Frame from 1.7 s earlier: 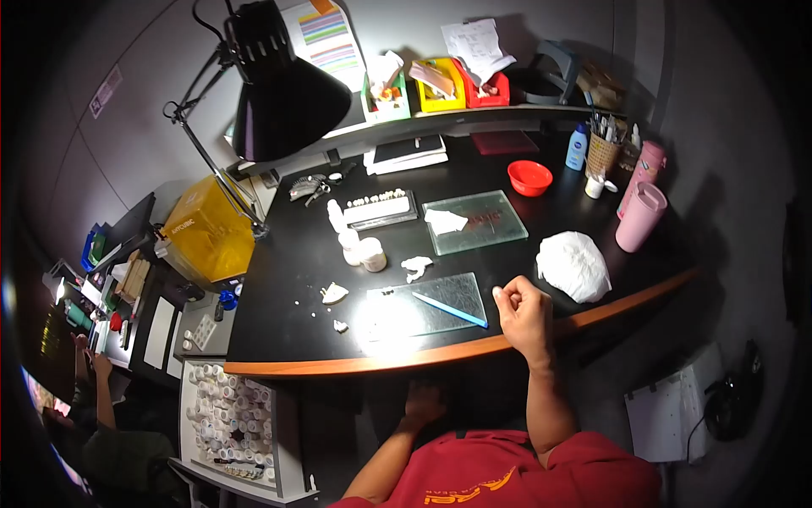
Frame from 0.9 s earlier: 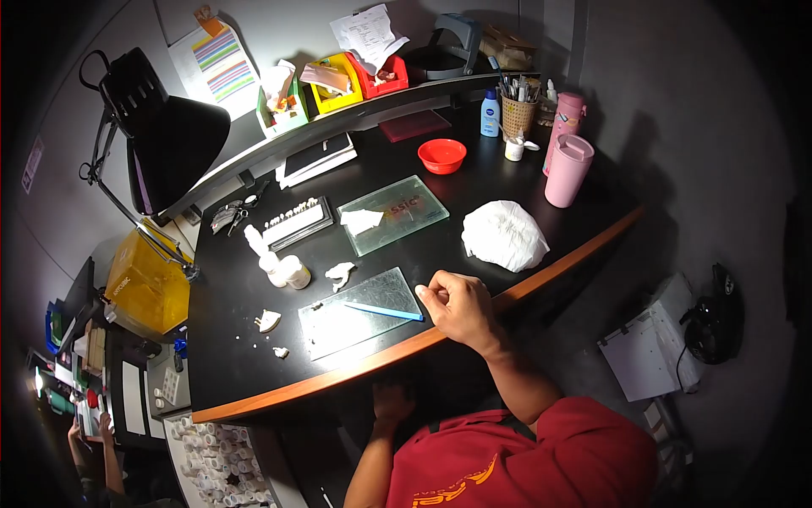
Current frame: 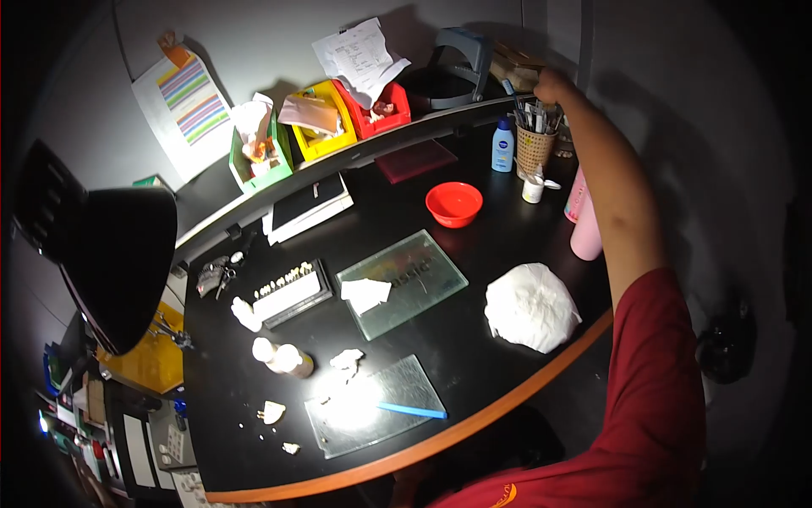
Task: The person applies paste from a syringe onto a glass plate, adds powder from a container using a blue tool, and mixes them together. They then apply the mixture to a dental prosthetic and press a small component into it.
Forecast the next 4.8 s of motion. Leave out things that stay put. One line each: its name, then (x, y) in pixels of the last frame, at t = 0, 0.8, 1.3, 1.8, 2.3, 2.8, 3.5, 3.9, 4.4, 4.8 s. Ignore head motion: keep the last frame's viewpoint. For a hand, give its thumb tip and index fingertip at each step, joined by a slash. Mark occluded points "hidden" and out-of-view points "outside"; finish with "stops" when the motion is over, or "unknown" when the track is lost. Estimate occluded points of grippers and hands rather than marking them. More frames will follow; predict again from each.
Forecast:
white paste syringe: hidden (549, 66) (435, 468) (394, 501) (363, 501) (357, 461) (328, 462) (320, 458) stops
small blue syringe cap: hidden (541, 84) (400, 481) outside (343, 505) hidden hidden hidden hidden hidden
left hand: (436, 455)/(422, 440) (431, 449)/(425, 441) outside/(379, 488) outside (328, 502)/outside (287, 461)/(280, 482) (307, 467)/(290, 456) (307, 468)/(290, 455) unknown
right hand: (538, 89)/(540, 85) (559, 43)/(560, 43) (472, 449)/(468, 447) (411, 471)/(397, 466) (379, 501)/(363, 502) (367, 463)/(362, 455) (330, 461)/(341, 460) (324, 456)/(337, 459) stops

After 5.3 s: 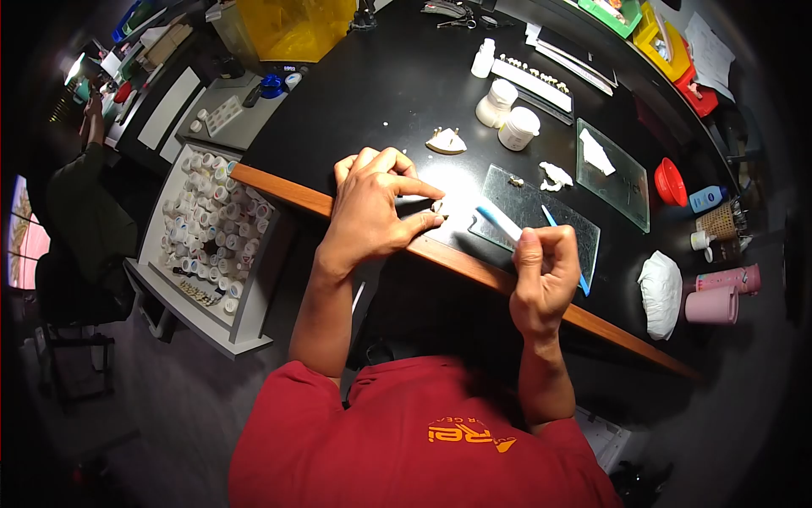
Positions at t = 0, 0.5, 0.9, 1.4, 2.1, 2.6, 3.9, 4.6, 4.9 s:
white paste syringe: (510, 226) (525, 253) (490, 251) (485, 253) (498, 275) (625, 267) hidden (617, 273) (617, 273)
small blue syringe cap: hidden (398, 190) (425, 226) (431, 235) (455, 253) (615, 235) hidden hidden (611, 234)
white flip-top powder jar: (518, 128) (518, 128) (518, 128) (518, 128) (518, 128) (518, 128) (518, 128) (568, 178) (513, 308)
left hand: (438, 224)/(436, 192) (392, 195)/(409, 175) (423, 230)/(430, 221) (430, 240)/(439, 230) (447, 254)/(463, 248) (447, 215)/(444, 162) (405, 169)/(410, 176) (434, 252)/(415, 226) (527, 335)/(520, 231)
right hand: (524, 232)/(526, 247) (537, 256)/(537, 259) (507, 267)/(512, 251) (497, 271)/(504, 257) (517, 280)/(514, 279) (624, 276)/(631, 285) (586, 223)/(589, 216) (563, 183)/(584, 156) (485, 329)/(531, 294)

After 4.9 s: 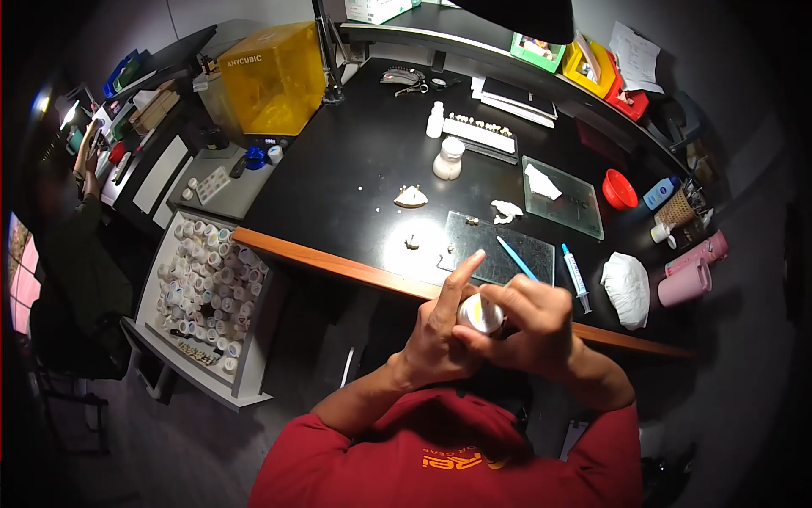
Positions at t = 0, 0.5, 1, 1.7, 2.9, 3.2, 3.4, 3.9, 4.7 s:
blue spatula: (520, 263) (520, 263) (520, 263) (522, 266) (530, 207) (530, 202) (567, 204) (505, 321) (410, 369)
white flip-top powder jar: (480, 316) (473, 335) (472, 367) (415, 336) (376, 230) stops
small crumpled white tissue: (506, 211) (506, 211) (506, 211) (506, 211) (508, 212) (510, 204) (538, 201) (457, 324) (200, 408)
left hand: (496, 336)/(471, 253) (497, 347)/(488, 279) (491, 370)/(487, 313) (440, 341)/(415, 291) (393, 242)/(350, 178) (391, 239)/(341, 177) (394, 241)/(322, 179) (453, 331)/(465, 311) (190, 407)/(193, 407)
right hand: (457, 332)/(488, 297) (473, 343)/(475, 310) (486, 343)/(488, 343) (526, 270)/(531, 269) (517, 219)/(519, 209) (515, 209)/(517, 205) (544, 210)/(547, 203) (465, 325)/(462, 318) (398, 383)/(394, 373)

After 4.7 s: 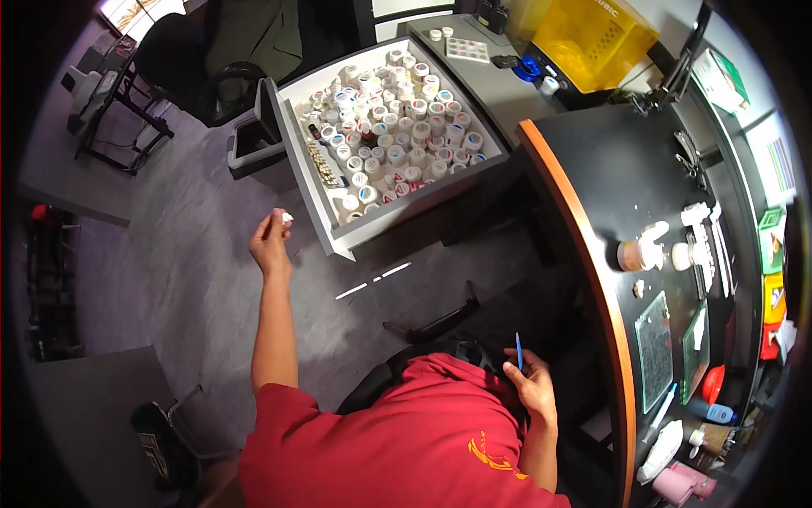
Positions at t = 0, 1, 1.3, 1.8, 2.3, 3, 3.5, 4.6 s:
blue spatula: (520, 362) (564, 379) (645, 440) (704, 466) hidden hidden hidden hidden
left hand: (277, 210)/(280, 211) (383, 301)/(384, 299) (494, 300)/(492, 286) (550, 346)/(559, 306) (544, 322)/(537, 306) (581, 322)/(573, 305) (573, 325)/(567, 307) (650, 433)/(699, 342)
right hand: (503, 365)/(505, 353) (554, 388)/(543, 380) (628, 448)/(625, 430) (691, 461)/(696, 451) unknown

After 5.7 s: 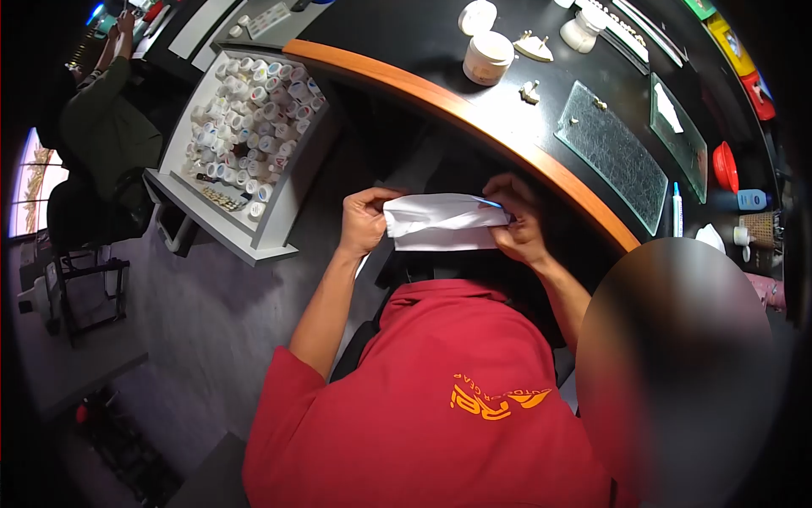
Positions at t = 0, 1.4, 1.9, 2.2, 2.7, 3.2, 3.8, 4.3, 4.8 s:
blue spatula: (495, 206) (521, 205) (513, 193) (511, 193) (447, 183) (467, 208) (512, 205) (508, 194) (493, 199)
white tissue sheet: (441, 222) (457, 208) (455, 204) (457, 206) (426, 201) (435, 201) (447, 227) (443, 232) (442, 234)
left hand: (405, 210)/(404, 195) (433, 201)/(431, 187) (426, 186)/(425, 190) (429, 190)/(431, 183) (412, 186)/(432, 183) (416, 182)/(440, 175) (441, 213)/(465, 196) (407, 168)/(460, 198) (448, 199)/(466, 211)
right hand: (491, 217)/(483, 202) (496, 213)/(499, 205) (496, 195)/(496, 196) (486, 201)/(486, 191) (426, 209)/(425, 189) (447, 227)/(442, 218) (476, 214)/(475, 216) (468, 211)/(465, 212) (457, 220)/(466, 222)

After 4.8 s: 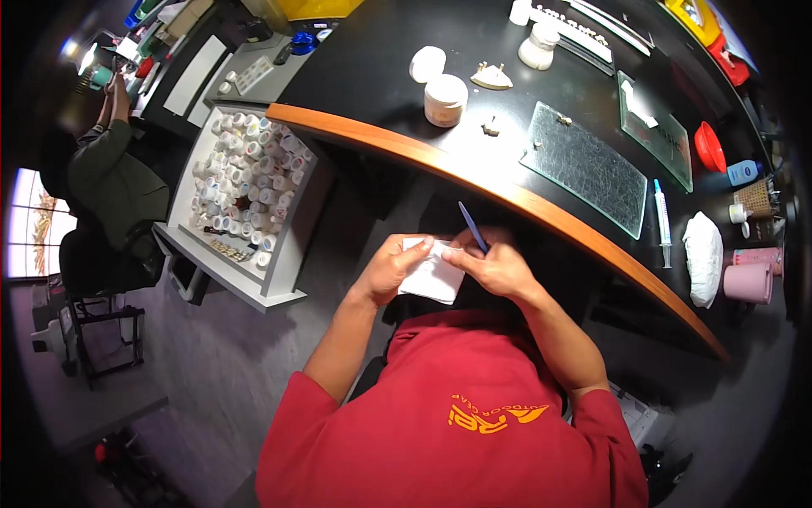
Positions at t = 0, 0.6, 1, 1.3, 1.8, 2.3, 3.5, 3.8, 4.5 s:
blue spatula: (475, 231) (503, 260) (623, 282) (687, 245) (695, 230) (696, 229) (657, 188) (659, 188) (672, 201)
white tissue sheet: (433, 269) (460, 272) (541, 281) (642, 258) (653, 237) (653, 239) (643, 215) stops
left hand: (431, 238)/(450, 246) (465, 265)/(463, 270) (501, 269)/(507, 256) (540, 266)/(559, 258) (599, 222)/(655, 176) (601, 210)/(650, 164) (505, 206)/(440, 226) (592, 459)/(590, 413) (503, 192)/(441, 146)
right hand: (442, 256)/(452, 256) (476, 281)/(497, 272) (579, 281)/(596, 251) (667, 247)/(669, 254) (676, 229)/(685, 236) (676, 230)/(688, 228) (661, 209)/(656, 194) (659, 206)/(657, 198) (666, 224)/(673, 203)

